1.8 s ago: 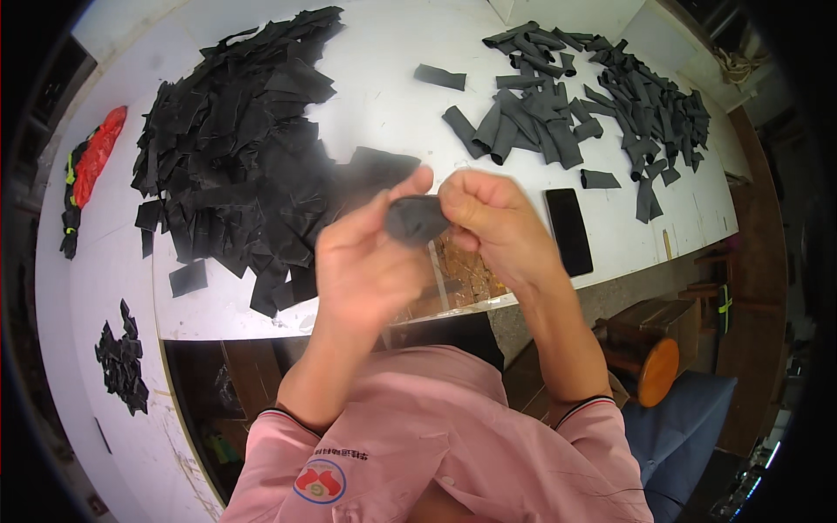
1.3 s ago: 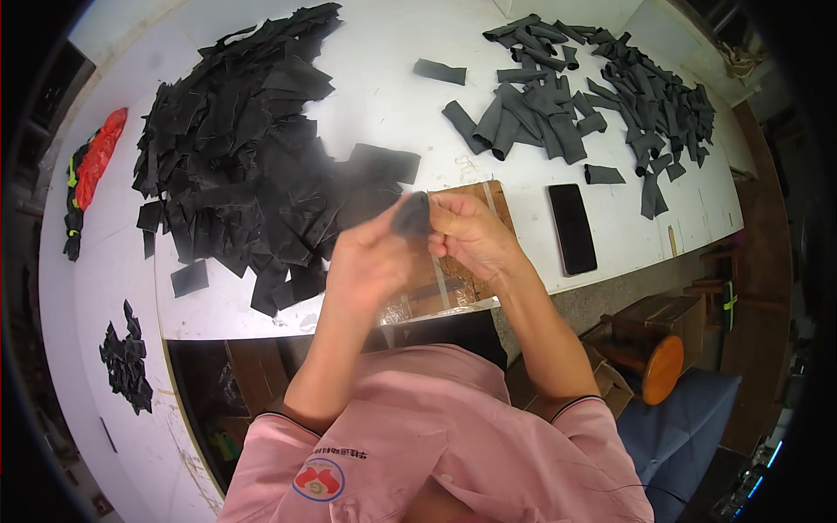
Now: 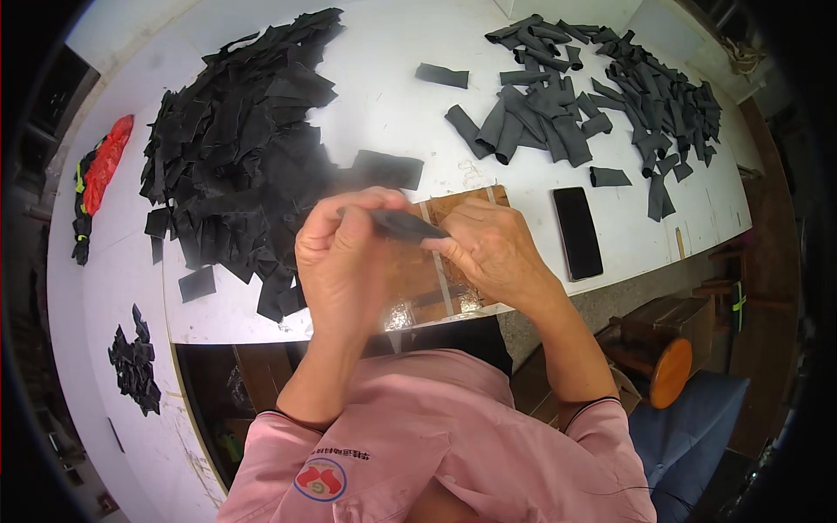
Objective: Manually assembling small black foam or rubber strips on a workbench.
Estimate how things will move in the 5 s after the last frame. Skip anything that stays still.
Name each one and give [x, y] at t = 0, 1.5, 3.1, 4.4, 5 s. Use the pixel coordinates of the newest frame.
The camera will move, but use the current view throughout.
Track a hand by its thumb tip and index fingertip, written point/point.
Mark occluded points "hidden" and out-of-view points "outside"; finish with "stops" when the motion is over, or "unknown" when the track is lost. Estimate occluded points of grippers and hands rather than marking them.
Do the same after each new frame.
black fabric sleeve: hidden [374, 275] [400, 273] [422, 228] [447, 224]
left hand: [365, 214]/[386, 208] [364, 271]/[372, 271] [385, 285]/[389, 269] [404, 227]/[400, 188] [445, 240]/[441, 221]
right hand: [425, 250]/[446, 239] [380, 276]/[380, 263] [411, 291]/[416, 300] [435, 220]/[429, 230] [425, 254]/[442, 250]

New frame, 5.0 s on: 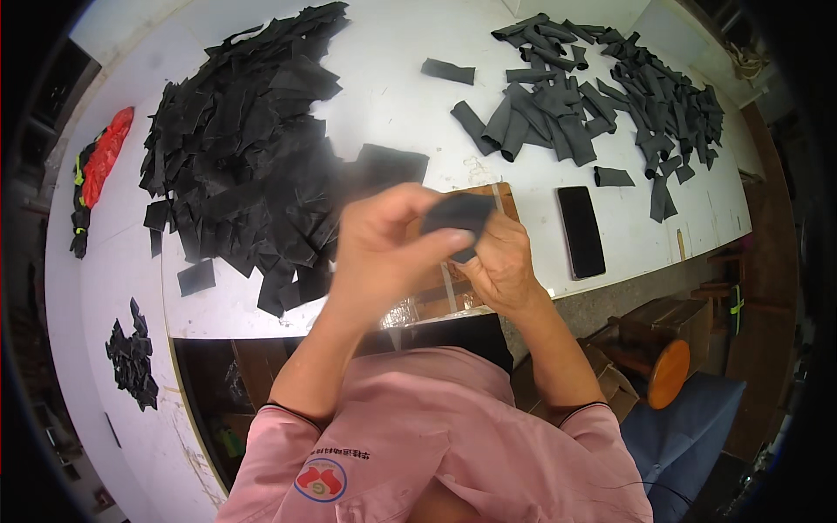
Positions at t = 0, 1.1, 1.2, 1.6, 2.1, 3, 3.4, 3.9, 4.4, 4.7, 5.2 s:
black fabric sleeve: [458, 220] [600, 100] [609, 68] hidden hidden hidden hidden hidden hidden hidden hidden
black fabric sleeve: hidden hidden hidden [275, 158] [383, 267] [391, 278] [398, 289] [419, 300] [414, 222] [435, 227] [425, 227]
left hand: [456, 236]/[452, 217] [325, 177]/[322, 167] [298, 163]/[283, 155] [277, 166]/[266, 164] [368, 279]/[354, 257] [402, 294]/[398, 299] [388, 289]/[387, 269] [399, 311]/[412, 277] [379, 216]/[401, 192] [408, 224]/[399, 184] [412, 230]/[414, 212]
right hand: [434, 250]/[450, 246] [545, 130]/[498, 152] [559, 107]/[505, 127] [428, 288]/[420, 295] [380, 268]/[382, 265] [403, 299]/[408, 282] [415, 277]/[416, 272] [426, 273]/[424, 283] [447, 196]/[448, 217] [445, 207]/[442, 226] [431, 250]/[457, 246]

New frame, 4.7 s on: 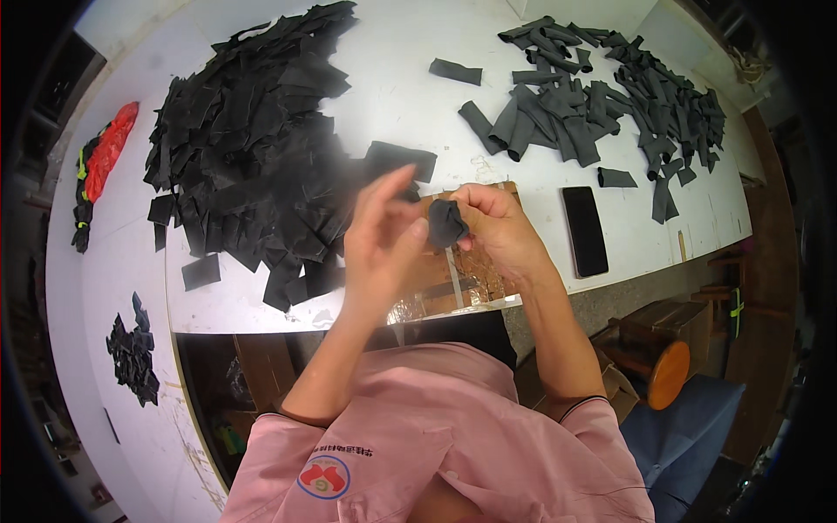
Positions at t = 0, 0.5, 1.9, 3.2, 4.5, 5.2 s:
black fabric sleeve: hidden hidden hidden [413, 258] [437, 284] [422, 295]
left hand: [420, 219]/[412, 179] [424, 224]/[426, 207] [302, 177]/[283, 175] [359, 254]/[366, 244] [405, 300]/[414, 285] [414, 303]/[410, 307]
right hand: [456, 203]/[452, 221] [441, 245]/[466, 241] [558, 163]/[523, 177] [403, 263]/[411, 261] [445, 269]/[433, 288] [420, 312]/[428, 295]

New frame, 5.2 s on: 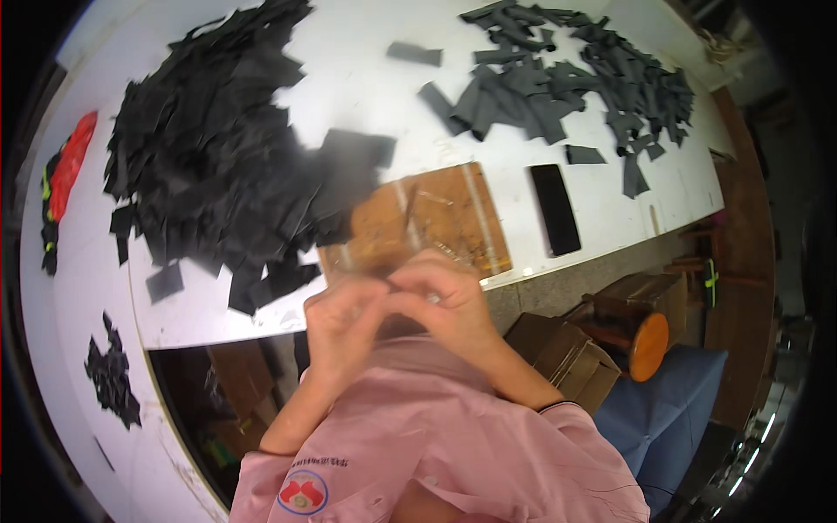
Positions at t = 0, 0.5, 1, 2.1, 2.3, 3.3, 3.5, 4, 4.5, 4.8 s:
black fabric sleeve: [390, 285] [373, 276] [382, 278] [406, 189] [401, 198] [401, 203] [430, 198] [399, 198] hidden hidden
left hand: [383, 295]/[379, 298] [364, 275]/[360, 258] [366, 279]/[361, 254] [357, 174]/[389, 146] [364, 194]/[390, 174] [384, 209]/[391, 195] [442, 213]/[437, 198] [359, 184]/[382, 169] [254, 164]/[241, 165] [233, 154]/[229, 159]
right hand: [390, 303]/[397, 284] [390, 271]/[393, 265] [389, 267]/[389, 276] [427, 156]/[428, 180] [420, 192]/[423, 215] [409, 233]/[429, 221] [418, 232]/[428, 224] [411, 228]/[429, 219] [613, 65]/[583, 61] [484, 216]/[473, 216]

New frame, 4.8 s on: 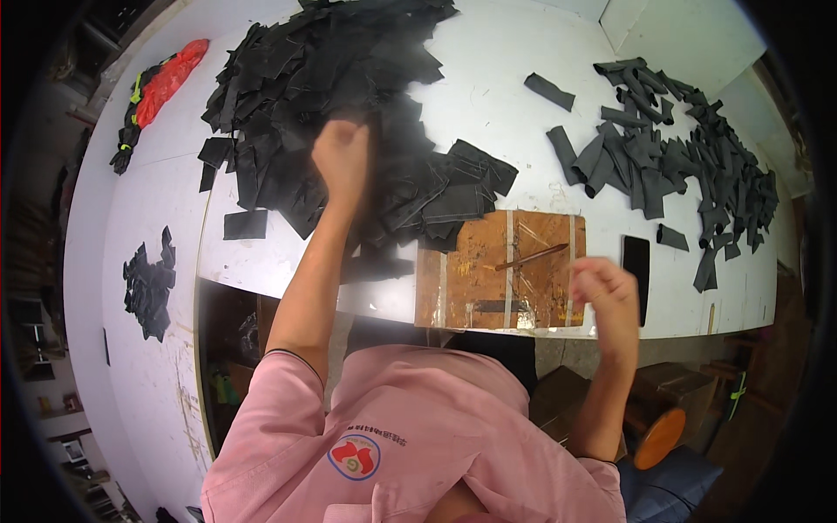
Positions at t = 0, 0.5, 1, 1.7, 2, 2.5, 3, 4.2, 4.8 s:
black fabric sleeve: [360, 127] [452, 239] [460, 254] [443, 271] [457, 277] [466, 297] [521, 297] [524, 244] [529, 242]
left hand: [361, 130]/[355, 133] [441, 215]/[425, 189] [445, 289]/[440, 269] [432, 278]/[430, 272] [439, 287]/[441, 262] [452, 306]/[464, 270] [505, 292]/[519, 276] [503, 241]/[514, 211] [530, 253]/[532, 228]
right hand: [583, 275]/[572, 270] [436, 275]/[429, 276] [472, 249]/[456, 265] [450, 289]/[457, 272] [466, 283]/[466, 281] [485, 284]/[475, 296] [529, 298]/[540, 296] [533, 237]/[525, 254] [518, 264]/[536, 258]

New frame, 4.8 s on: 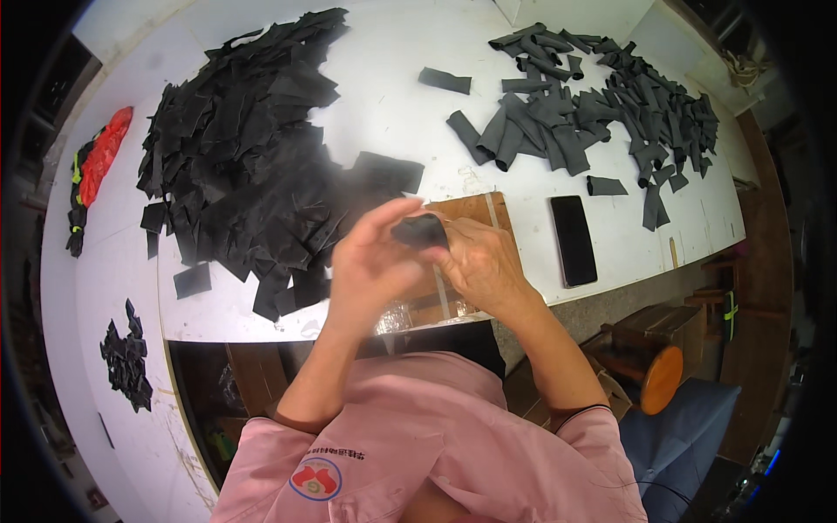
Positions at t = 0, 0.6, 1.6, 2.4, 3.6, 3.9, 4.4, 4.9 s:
black fabric sleeve: [420, 233] [440, 239] hidden hidden hidden hidden hidden hidden
black fabric sleeve: hidden hidden hidden [380, 264] [403, 262] [411, 256] [434, 324] [419, 297]
left hand: [411, 244]/[413, 219] [431, 232]/[432, 211] [235, 203]/[220, 192] [354, 275]/[350, 263] [396, 311]/[395, 283] [386, 282]/[385, 265] [417, 349]/[435, 298] [373, 259]/[413, 223]
right hand: [421, 256]/[441, 245] [426, 256]/[439, 245] [613, 103]/[564, 104] [387, 286]/[392, 277] [423, 299]/[422, 291] [417, 293]/[422, 298] [440, 306]/[448, 302] [452, 252]/[456, 261]

